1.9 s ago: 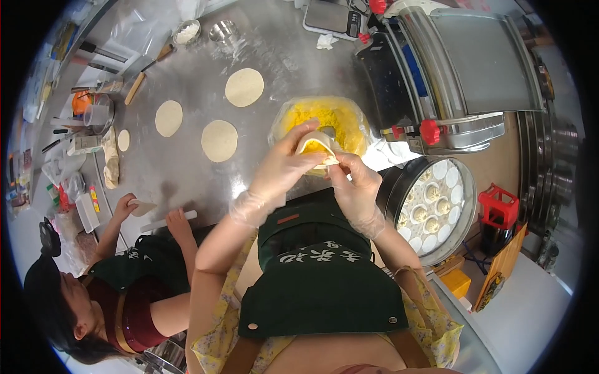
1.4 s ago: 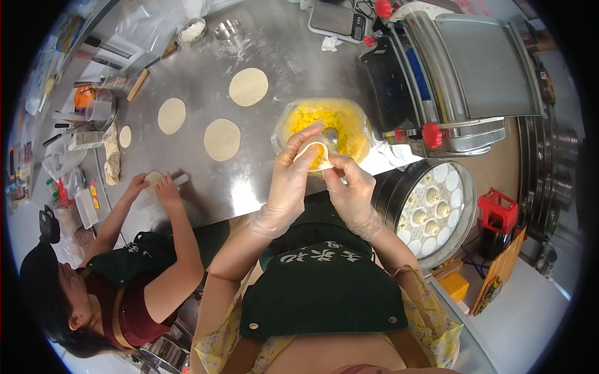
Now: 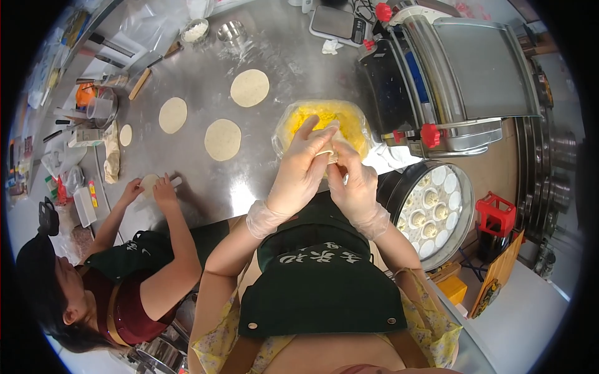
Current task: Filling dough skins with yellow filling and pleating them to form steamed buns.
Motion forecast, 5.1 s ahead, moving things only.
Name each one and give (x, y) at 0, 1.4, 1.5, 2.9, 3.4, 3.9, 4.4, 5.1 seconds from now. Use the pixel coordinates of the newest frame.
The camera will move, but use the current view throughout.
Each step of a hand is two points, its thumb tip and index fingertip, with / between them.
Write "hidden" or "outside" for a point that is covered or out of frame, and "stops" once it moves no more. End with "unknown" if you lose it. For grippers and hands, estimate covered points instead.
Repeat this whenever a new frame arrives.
pleated bun with yellow filling: (327, 152) (329, 158) (331, 160) (332, 179) (295, 235) (265, 191) stops
left hand: (325, 156)/(335, 131) (312, 118)/(341, 137) (321, 118)/(345, 141) (305, 193)/(330, 153) (275, 211)/(308, 215) (243, 201)/(246, 174) (247, 208)/(251, 177) (246, 207)/(252, 178)
right hand: (331, 163)/(333, 153) (344, 173)/(346, 166) (347, 176)/(347, 168) (339, 190)/(348, 180) (295, 243)/(291, 230) (272, 204)/(279, 171) (274, 196)/(276, 166) (275, 204)/(274, 174)

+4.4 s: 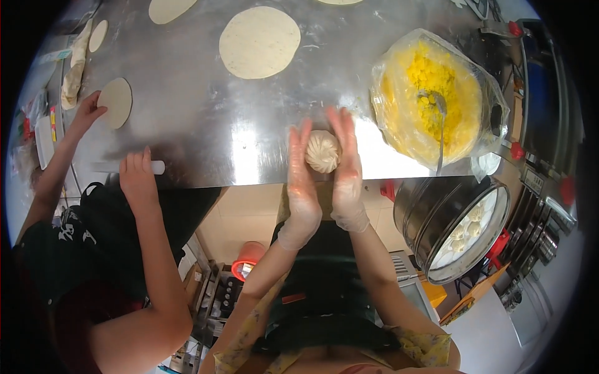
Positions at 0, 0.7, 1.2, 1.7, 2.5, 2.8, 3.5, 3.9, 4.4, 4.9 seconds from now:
pleated bun with yellow filling: (322, 151) (322, 153) (330, 150) (331, 148) (342, 143) stops
left hand: (291, 188)/(296, 121) (287, 184)/(297, 123) (280, 179)/(293, 119) (292, 180)/(300, 123) (283, 160)/(266, 128) (278, 161)/(261, 133) (312, 163)/(281, 130) (347, 165)/(337, 143) (348, 161)/(342, 151) (348, 163)/(343, 150)
right hand: (355, 177)/(345, 114) (347, 190)/(339, 128) (368, 180)/(352, 122) (376, 175)/(354, 118) (438, 124)/(447, 113) (422, 101)/(421, 88) (421, 117)/(430, 104) (354, 157)/(359, 147) (366, 164)/(365, 154) (371, 167)/(366, 153)

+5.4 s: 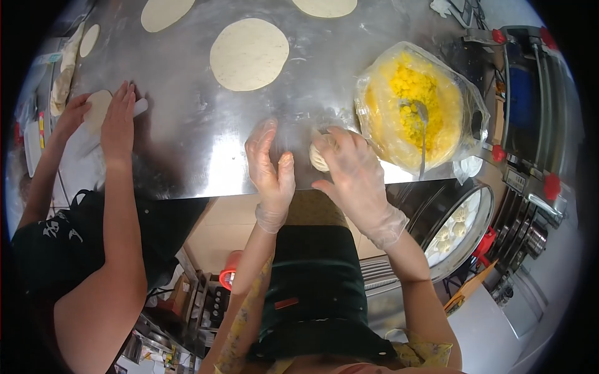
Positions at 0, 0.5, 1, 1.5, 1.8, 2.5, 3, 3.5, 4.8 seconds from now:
pleated bun with yellow filling: (323, 154) (335, 162) (461, 251) (469, 189) (472, 191) (472, 191) hidden hidden hidden
round dough skin: (249, 54) (249, 54) (249, 54) (249, 54) (249, 54) (249, 54) (254, 57) (251, 59) (361, 137)
metal spoon: (424, 127) (424, 127) (424, 127) (424, 127) (424, 127) (424, 127) (424, 127) (424, 127) (402, 114)
left hand: (284, 151)/(275, 128) (263, 141)/(259, 123) (254, 124)/(243, 108) (241, 122)/(232, 107) (244, 121)/(235, 107) (288, 132)/(287, 118) (254, 118)/(248, 103) (221, 119)/(224, 110) (325, 102)/(361, 87)
right hand: (323, 175)/(323, 134) (340, 182)/(336, 159) (452, 252)/(465, 244) (464, 190)/(472, 183) (469, 203)/(480, 199) (399, 217)/(399, 190) (268, 44)/(281, 31) (259, 47)/(263, 37) (414, 145)/(419, 130)

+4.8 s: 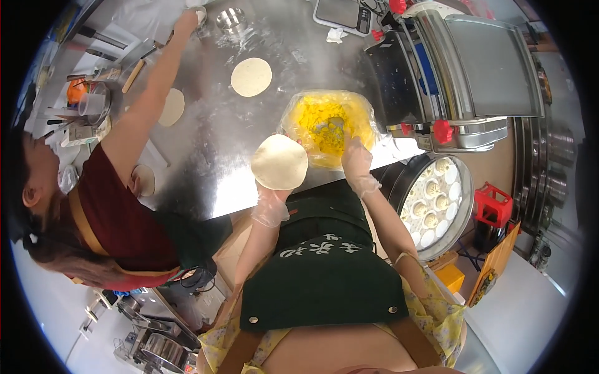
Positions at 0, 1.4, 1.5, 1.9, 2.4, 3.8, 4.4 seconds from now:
round dough skin: (279, 163) (269, 164) (272, 164) (282, 151) (283, 141) (286, 136) (293, 134)
metal spoon: (341, 129) (323, 139) (328, 141) (348, 141) (334, 136) stops
left hand: (256, 152)/(276, 135) (249, 154)/(264, 139) (250, 155)/(266, 139) (262, 139)/(281, 125) (267, 130)/(286, 121) (272, 125)/(286, 115) (281, 121)/(295, 116)
right hand: (350, 149)/(351, 137) (344, 150)/(335, 139) (345, 152)/(336, 141) (355, 146)/(349, 141) (338, 143)/(332, 140) (339, 156)/(336, 155) (341, 151)/(336, 143)

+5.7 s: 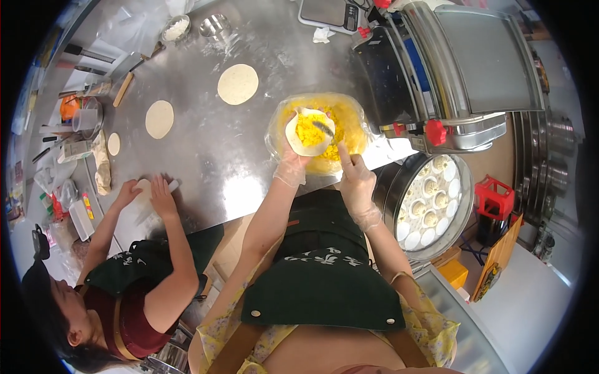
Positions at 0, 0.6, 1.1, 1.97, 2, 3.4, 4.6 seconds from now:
round dough skin: (310, 132) (275, 134) (266, 142) (312, 128) (311, 128) (271, 135) (291, 133)
left hand: (294, 112)/(316, 109) (261, 116)/(273, 110) (250, 126)/(261, 120) (296, 108)/(317, 105) (296, 108)/(316, 105) (256, 119)/(268, 111) (273, 120)/(292, 111)
right hand: (347, 169)/(339, 147) (347, 149)/(342, 137) (320, 144)/(314, 138) (339, 159)/(336, 140) (341, 160)/(339, 142) (328, 151)/(321, 142) (350, 146)/(344, 131)

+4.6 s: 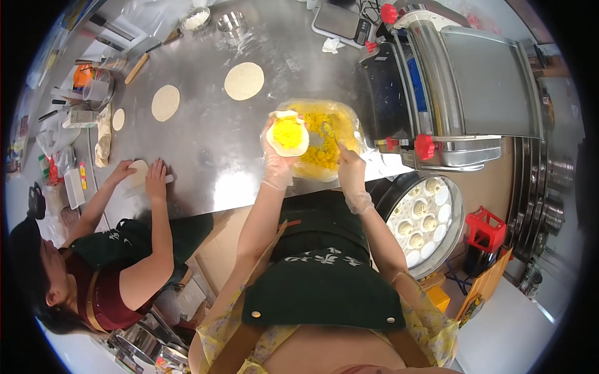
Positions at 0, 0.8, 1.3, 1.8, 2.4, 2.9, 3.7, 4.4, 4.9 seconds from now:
round dough skin: (287, 134) (274, 137) (308, 130) (303, 129) (296, 125) (297, 130) (297, 139) (299, 144) (302, 144)
metal spoon: (323, 141) (318, 143) (315, 130) (313, 144) hidden hidden hidden hidden hidden
left hand: (272, 119)/(292, 113) (261, 120)/(275, 114) (292, 113)/(311, 111) (291, 111)/(309, 109) (282, 104)/(307, 103) (280, 106)/(306, 103) (280, 117)/(304, 109) (286, 120)/(309, 113) (291, 119)/(316, 115)
right hand: (344, 155)/(340, 140) (328, 151)/(324, 144) (317, 163)/(319, 143) (327, 178)/(325, 159) (314, 154)/(319, 142) (318, 152)/(320, 147) (319, 158)/(322, 149) (322, 162)/(324, 146) (326, 162)/(325, 147)

